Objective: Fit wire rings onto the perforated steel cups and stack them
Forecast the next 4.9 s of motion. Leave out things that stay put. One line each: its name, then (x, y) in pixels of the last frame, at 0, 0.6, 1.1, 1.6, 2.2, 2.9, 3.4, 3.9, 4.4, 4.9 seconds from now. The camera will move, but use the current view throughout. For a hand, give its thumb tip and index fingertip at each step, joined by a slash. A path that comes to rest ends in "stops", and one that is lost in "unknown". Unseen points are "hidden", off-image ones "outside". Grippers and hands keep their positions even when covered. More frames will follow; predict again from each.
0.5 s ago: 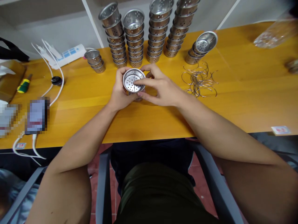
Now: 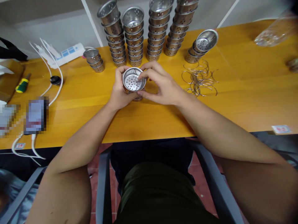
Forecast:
perforated steel cup: (134, 80) (223, 12) (217, 26) (214, 35) (207, 33) (206, 30) (206, 28) (206, 31) stops
perforated steel cup: (138, 98) (138, 98) (138, 98) (138, 98) (138, 98) (136, 92) (136, 91) (136, 89) (136, 88) (137, 85)
left hand: (141, 97)/(129, 69) (140, 93)/(134, 68) (138, 93)/(133, 71) (138, 93)/(134, 74) (138, 93)/(134, 73) (142, 97)/(137, 78) (142, 102)/(138, 78) (139, 101)/(136, 77) (142, 101)/(136, 76) (143, 99)/(135, 71)
right hand: (136, 101)/(133, 80) (206, 43)/(229, 5) unknown

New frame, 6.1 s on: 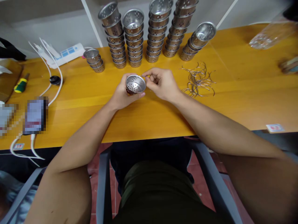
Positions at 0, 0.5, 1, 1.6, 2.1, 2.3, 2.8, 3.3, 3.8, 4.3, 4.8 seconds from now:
curved wire ring: (142, 77) (140, 82) (135, 87) (135, 86) (135, 86) (135, 85) (135, 84) (136, 77) (136, 81) (137, 81) (134, 84)
left hand: (144, 96)/(137, 75) (146, 99)/(137, 77) (142, 94)/(138, 81) (142, 98)/(137, 79) (142, 97)/(137, 78) (143, 98)/(138, 78) (143, 97)/(138, 77) (142, 94)/(134, 73) (142, 93)/(134, 72) (141, 96)/(135, 72) (141, 97)/(136, 76)
right hand: (136, 80)/(140, 79) (137, 83)/(138, 78) (140, 90)/(141, 88) (138, 95)/(141, 88) (136, 96)/(141, 89) (136, 96)/(140, 90) (136, 97)/(140, 91) (140, 91)/(138, 80) (139, 94)/(136, 86) (139, 92)/(137, 88) (142, 92)/(136, 90)

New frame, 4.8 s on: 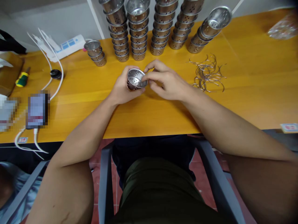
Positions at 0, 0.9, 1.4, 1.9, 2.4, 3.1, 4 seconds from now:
perforated steel cup: (136, 79) (141, 89) (142, 90) (141, 89) (135, 80) (137, 85) (138, 83)
curved wire ring: (137, 78) (138, 91) (138, 93) (141, 88) (136, 81) (137, 85) (136, 82)
left hand: (144, 93)/(139, 70) (149, 104)/(145, 85) (149, 105)/(146, 86) (148, 105)/(147, 85) (141, 95)/(141, 75) (145, 100)/(142, 80) (145, 98)/(142, 76)
right hand: (145, 87)/(139, 85) (140, 91)/(137, 88) (141, 93)/(137, 91) (139, 85)/(139, 84) (148, 91)/(142, 88) (144, 98)/(139, 98) (143, 96)/(138, 92)

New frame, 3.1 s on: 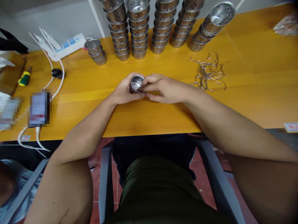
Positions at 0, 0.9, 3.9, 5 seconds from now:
perforated steel cup: (137, 84) (137, 82) (221, 37) (221, 37)
perforated steel cup: (93, 46) (93, 46) (102, 37) (137, 73)
left hand: (145, 99)/(142, 79) (145, 97)/(142, 75) (115, 50)/(94, 31) (145, 86)/(138, 66)
right hand: (144, 96)/(139, 97) (143, 95)/(138, 91) (208, 53)/(213, 57) (179, 51)/(172, 47)

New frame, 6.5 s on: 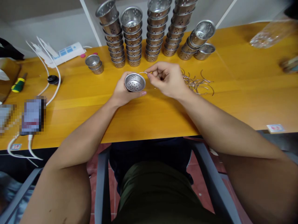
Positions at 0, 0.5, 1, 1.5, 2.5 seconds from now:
perforated steel cup: (135, 83) (138, 84) (140, 86) (136, 87) (135, 82)
curved wire ring: (144, 73) (142, 77) (140, 83) (138, 88) (136, 81)
right hand: (139, 79)/(146, 74) (137, 82)/(143, 80) (136, 83)/(142, 81) (138, 95)/(144, 87) (142, 88)/(139, 82)

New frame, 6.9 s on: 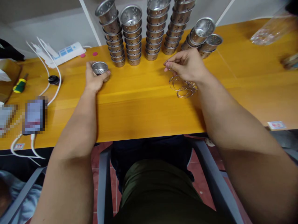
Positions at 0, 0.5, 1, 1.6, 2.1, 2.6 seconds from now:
perforated steel cup: (100, 68) (100, 68) (116, 72) (138, 78) (140, 81) (139, 81)
curved wire ring: (167, 66) (164, 68) (164, 73) (149, 71) (144, 75) (140, 81)
right hand: (163, 65)/(163, 69) (159, 67)/(160, 70) (162, 66)/(160, 66) (139, 72)/(146, 72) (138, 75)/(144, 75) (138, 78)/(143, 78)

